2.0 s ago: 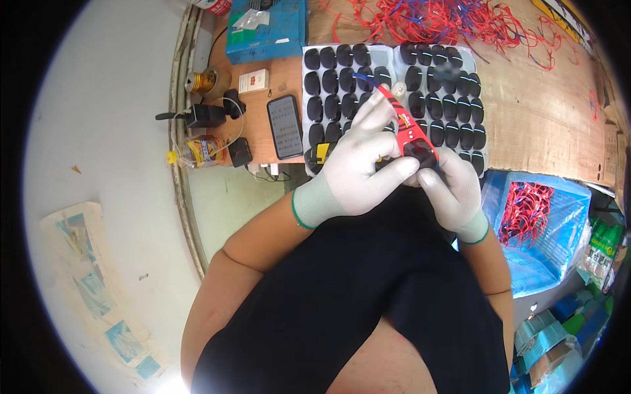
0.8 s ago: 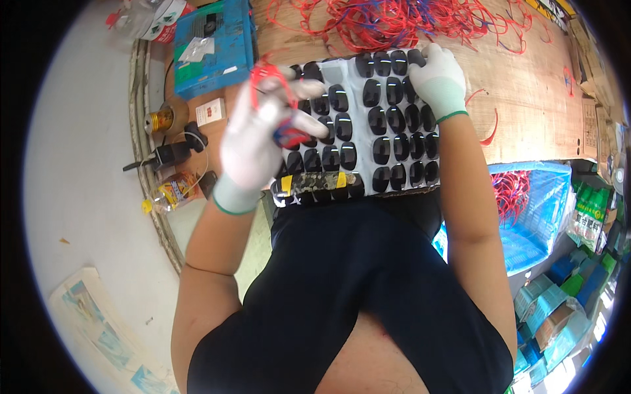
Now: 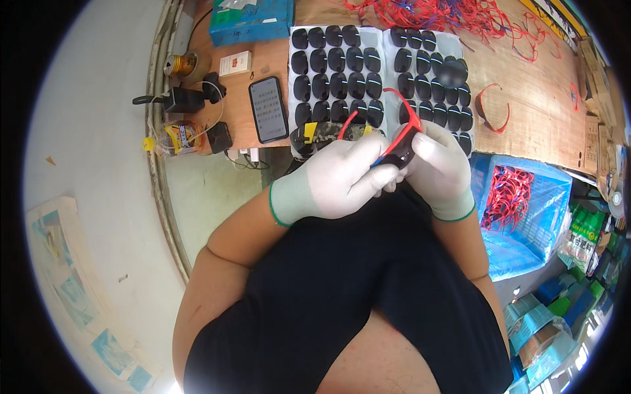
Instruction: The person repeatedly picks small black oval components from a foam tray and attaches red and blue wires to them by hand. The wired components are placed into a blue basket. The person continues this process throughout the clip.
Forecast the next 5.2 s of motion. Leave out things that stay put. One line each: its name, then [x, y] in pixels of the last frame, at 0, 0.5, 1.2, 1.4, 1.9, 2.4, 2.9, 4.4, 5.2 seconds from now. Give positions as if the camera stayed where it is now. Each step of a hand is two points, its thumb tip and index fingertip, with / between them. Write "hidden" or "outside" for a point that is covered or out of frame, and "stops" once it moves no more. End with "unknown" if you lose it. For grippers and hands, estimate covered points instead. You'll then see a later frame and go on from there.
red and blue sunglasses frame: [392, 146] [395, 153] [393, 146] [396, 148] [409, 144] [411, 149] [438, 103] [408, 132] [416, 133]
black oval lens: [399, 152] [405, 158] [403, 153] [408, 153] [413, 149] [410, 157] [443, 127] hidden hidden
black oval lens: [351, 35] [351, 35] [351, 35] [351, 35] [351, 35] [351, 35] [351, 36] [402, 136] [404, 133]
left hand: [389, 167]/[391, 163] [387, 173]/[387, 176] [389, 161]/[385, 169] [391, 158]/[387, 164] [396, 168]/[407, 137] [389, 171]/[403, 150] [360, 44]/[346, 23] [394, 115]/[398, 125] [390, 122]/[391, 131]
right hand: [417, 137]/[399, 140] [425, 157]/[396, 155] [417, 149]/[397, 150] [418, 151]/[401, 152] [411, 158]/[404, 167] [415, 162]/[425, 127] [444, 151]/[439, 119] [410, 156]/[404, 143] [410, 155]/[407, 152]

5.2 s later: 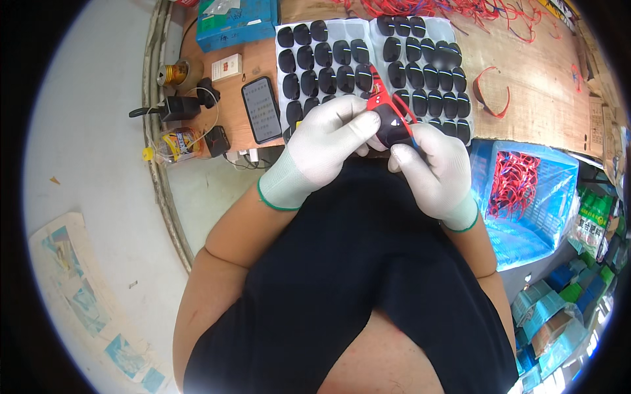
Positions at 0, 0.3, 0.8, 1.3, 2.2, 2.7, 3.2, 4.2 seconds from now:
red and blue sunglasses frame: [403, 126] [405, 127] [407, 127] [411, 124] [385, 121] [448, 81] [465, 87] [473, 89]
black oval lens: [390, 127] [395, 130] [392, 131] [395, 125] [381, 129] [447, 102] hidden hidden
left hand: [375, 117]/[379, 126] [376, 121]/[380, 132] [379, 126]/[379, 138] [391, 144]/[385, 142] [366, 109]/[388, 115] [364, 98]/[374, 94] [340, 47]/[343, 49] outside
right hand: [398, 149]/[396, 146] [397, 152]/[397, 151] [403, 151]/[393, 147] [405, 147]/[398, 147] [389, 153]/[388, 136] [455, 126]/[451, 102] [461, 98]/[470, 98] [421, 35]/[427, 24]

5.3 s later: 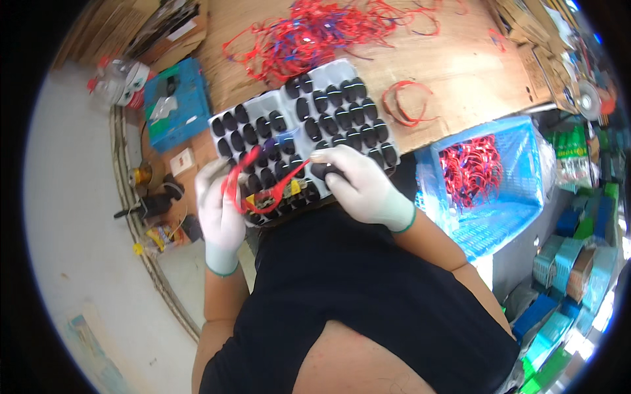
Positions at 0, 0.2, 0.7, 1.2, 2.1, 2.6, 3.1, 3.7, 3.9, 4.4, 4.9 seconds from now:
red and blue sunglasses frame: [252, 177] [241, 185] [292, 184] [301, 190] [286, 180] [292, 190] [279, 181] [311, 204] [284, 177] [325, 152] [308, 174]
black oval lens: [324, 170] [326, 176] [298, 188] [303, 198] [294, 188] [297, 197] [287, 183] [305, 218] [300, 190] [326, 179] hidden
black oval lens: [242, 114] [242, 114] [242, 114] [242, 114] [242, 114] [242, 114] [242, 114] [242, 114] [242, 114] [228, 111] [306, 183]
left hand: [229, 184]/[235, 174] [231, 182]/[239, 159] [302, 207]/[298, 198] [301, 215]/[304, 209] [280, 198]/[296, 198] [286, 211]/[288, 208] [287, 203]/[287, 181] [303, 230]/[308, 209] [255, 134]/[247, 123] [233, 113]/[229, 114] [285, 178]/[305, 174]
right hand: [334, 178]/[319, 160] [332, 181]/[328, 158] [306, 181]/[304, 167] [313, 183]/[316, 195] [306, 170]/[306, 187] [295, 184]/[299, 191] [297, 192]/[300, 202] [318, 215]/[312, 189] [317, 203]/[318, 196] [334, 190]/[318, 138] [319, 197]/[311, 198]

